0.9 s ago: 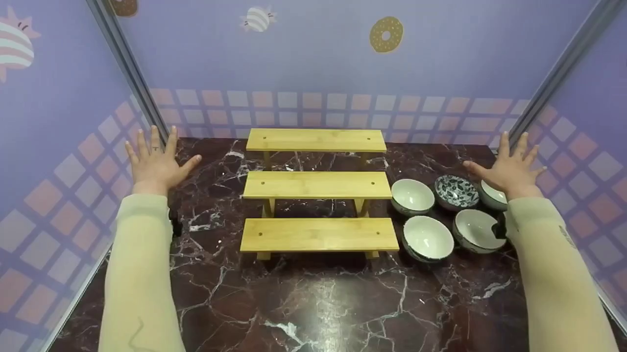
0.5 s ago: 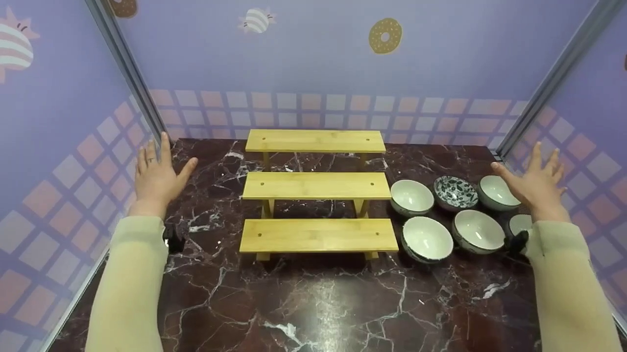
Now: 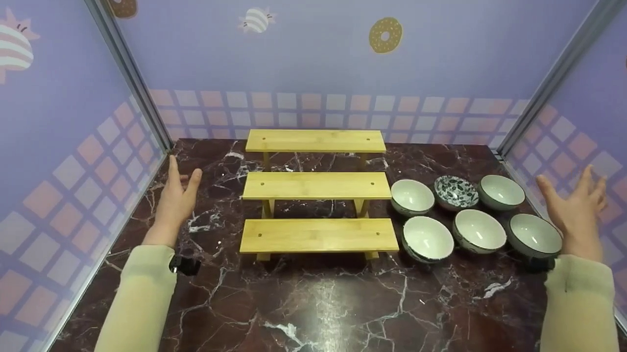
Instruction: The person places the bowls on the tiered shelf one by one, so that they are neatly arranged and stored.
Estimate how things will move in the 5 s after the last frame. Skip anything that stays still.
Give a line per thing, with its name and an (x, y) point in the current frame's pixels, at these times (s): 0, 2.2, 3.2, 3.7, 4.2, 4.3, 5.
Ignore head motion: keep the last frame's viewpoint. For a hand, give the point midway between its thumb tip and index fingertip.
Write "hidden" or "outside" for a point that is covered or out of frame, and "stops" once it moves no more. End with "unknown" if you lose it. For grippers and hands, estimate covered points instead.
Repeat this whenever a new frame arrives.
pale green bowl with dark rim: (534, 238) (533, 236) (533, 237) (530, 229) (527, 220) (523, 217) (480, 185)
left hand: (181, 158) (246, 226) stops
right hand: (563, 169) (548, 236) (548, 238) unknown

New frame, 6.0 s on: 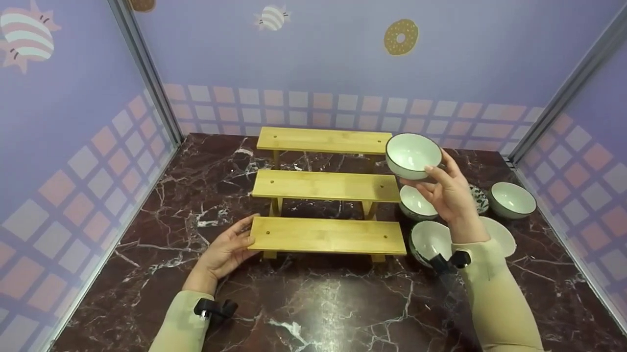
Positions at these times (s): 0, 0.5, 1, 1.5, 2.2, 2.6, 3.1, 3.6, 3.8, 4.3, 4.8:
pale green bowl with dark rim: (413, 156) (383, 144) (355, 132) (321, 123) (298, 121) stops
right hand: (427, 153) (397, 140) (369, 126) (335, 117) (311, 115) (308, 118) (309, 118) (311, 118) (315, 120) (337, 132) (377, 149)

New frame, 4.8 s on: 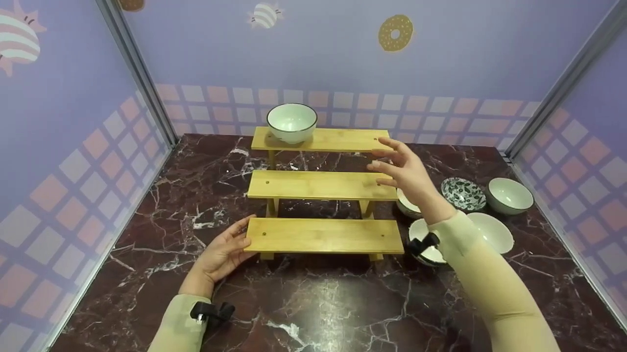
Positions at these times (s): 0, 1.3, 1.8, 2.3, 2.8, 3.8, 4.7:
white bowl with red motif: (490, 234) (490, 234) (490, 234) (490, 234) (485, 235) (486, 234) (489, 221)
right hand: (372, 147) (471, 195) (506, 211) (504, 226) (494, 229) (494, 230) (498, 217)

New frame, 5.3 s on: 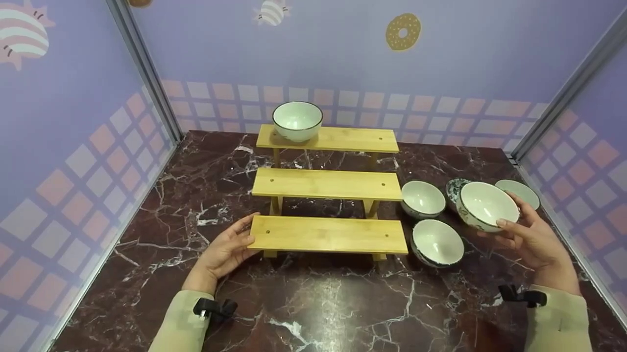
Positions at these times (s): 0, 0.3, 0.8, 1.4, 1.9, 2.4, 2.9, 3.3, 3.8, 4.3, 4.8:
white bowl with red motif: (488, 207) (474, 196) (445, 172) (409, 145) (383, 130) (364, 122) (357, 123) stops
right hand: (495, 203) (482, 189) (451, 164) (414, 136) (389, 121) (370, 113) (363, 113) (361, 114) (363, 113) (371, 118) (386, 126)

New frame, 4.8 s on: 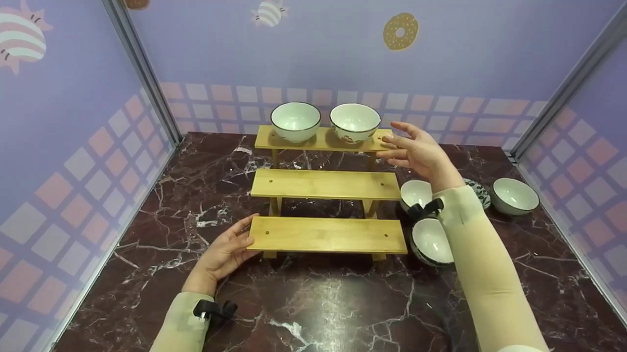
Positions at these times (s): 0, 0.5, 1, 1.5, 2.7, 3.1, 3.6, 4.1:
white bowl with dark blue band: (432, 243) (432, 243) (432, 243) (432, 243) (432, 243) (434, 238) (434, 234) (442, 219)
right hand: (385, 126) (407, 139) (438, 157) (467, 189) (449, 229) (441, 230) (444, 228) (452, 213)

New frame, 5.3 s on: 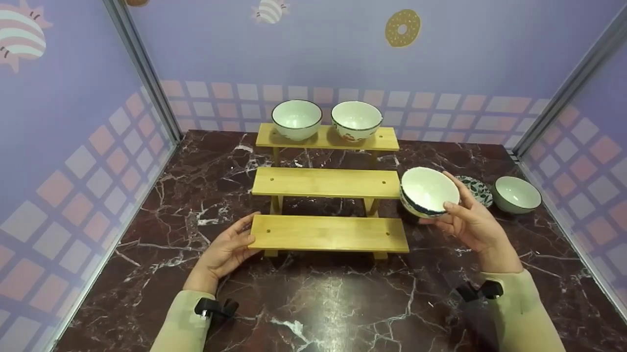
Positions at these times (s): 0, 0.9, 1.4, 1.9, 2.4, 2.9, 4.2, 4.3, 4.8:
white bowl with dark blue band: (429, 193) (376, 172) (342, 165) (312, 166) (301, 167) stops
right hand: (438, 183) (386, 163) (352, 157) (323, 157) (312, 158) (310, 158) (324, 164) (329, 166) (363, 167)

